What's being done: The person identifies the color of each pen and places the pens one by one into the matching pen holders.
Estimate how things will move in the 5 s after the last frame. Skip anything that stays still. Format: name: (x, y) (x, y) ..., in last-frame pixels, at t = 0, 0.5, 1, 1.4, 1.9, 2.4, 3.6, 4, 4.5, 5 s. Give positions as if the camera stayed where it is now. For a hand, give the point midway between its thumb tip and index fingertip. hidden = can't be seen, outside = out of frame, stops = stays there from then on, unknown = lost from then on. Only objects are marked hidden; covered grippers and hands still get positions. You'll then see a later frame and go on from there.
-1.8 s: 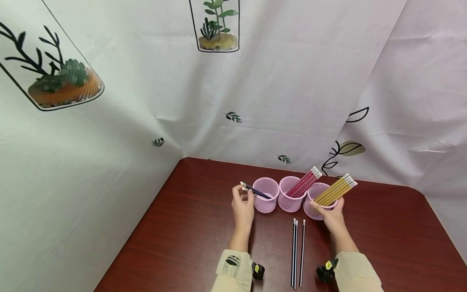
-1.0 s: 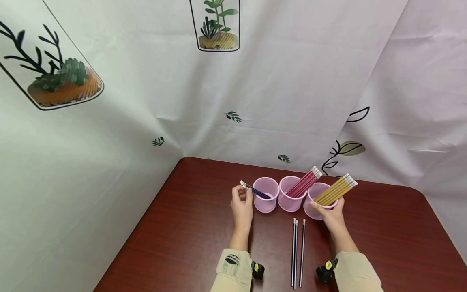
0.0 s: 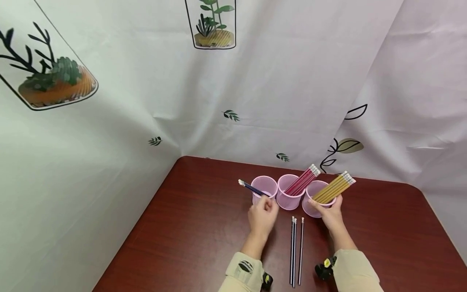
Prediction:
dark blue pencil: (291, 251) (291, 251) (289, 252) (288, 253) (285, 243) (288, 232) (274, 192) (263, 180) (255, 189) (254, 188)
left hand: (271, 206) (288, 232) (286, 234) (287, 236) (290, 229) (292, 214) (268, 183) (254, 177) (243, 183) (241, 186)

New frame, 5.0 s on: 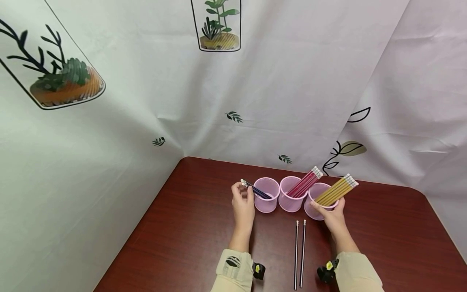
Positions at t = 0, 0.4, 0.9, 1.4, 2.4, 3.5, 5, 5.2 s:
dark blue pencil: (296, 255) (296, 255) (296, 255) (296, 255) (296, 255) (294, 252) (282, 211) (280, 206)
left hand: (244, 187) (245, 189) (246, 190) (247, 189) (294, 237) (294, 239) (278, 196) (277, 191)

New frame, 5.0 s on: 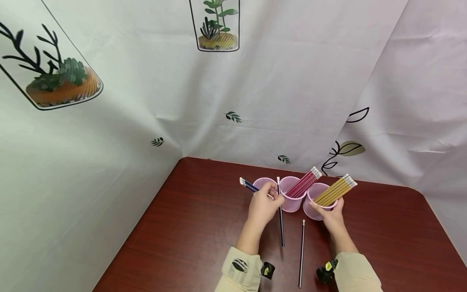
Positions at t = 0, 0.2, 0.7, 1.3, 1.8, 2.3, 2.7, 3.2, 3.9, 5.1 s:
dark blue pencil: (281, 212) (279, 207) (271, 194) (258, 181) (256, 188) (256, 189) (256, 189) (256, 189) (256, 189) hidden
left hand: (277, 197) (276, 192) (266, 181) (250, 176) (246, 184) (247, 189) (247, 191) (246, 192) (257, 200) (301, 246)

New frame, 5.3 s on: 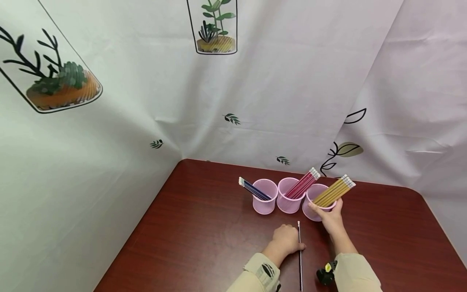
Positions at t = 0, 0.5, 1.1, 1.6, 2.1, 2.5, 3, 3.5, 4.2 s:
dark blue pencil: (300, 256) (299, 255) (300, 243) (296, 228) (289, 213) (282, 197) (266, 179) (256, 187) (255, 188)
left hand: (299, 248) (297, 247) (298, 235) (295, 222) (288, 209) (281, 196) (262, 180) (251, 186) (248, 193)

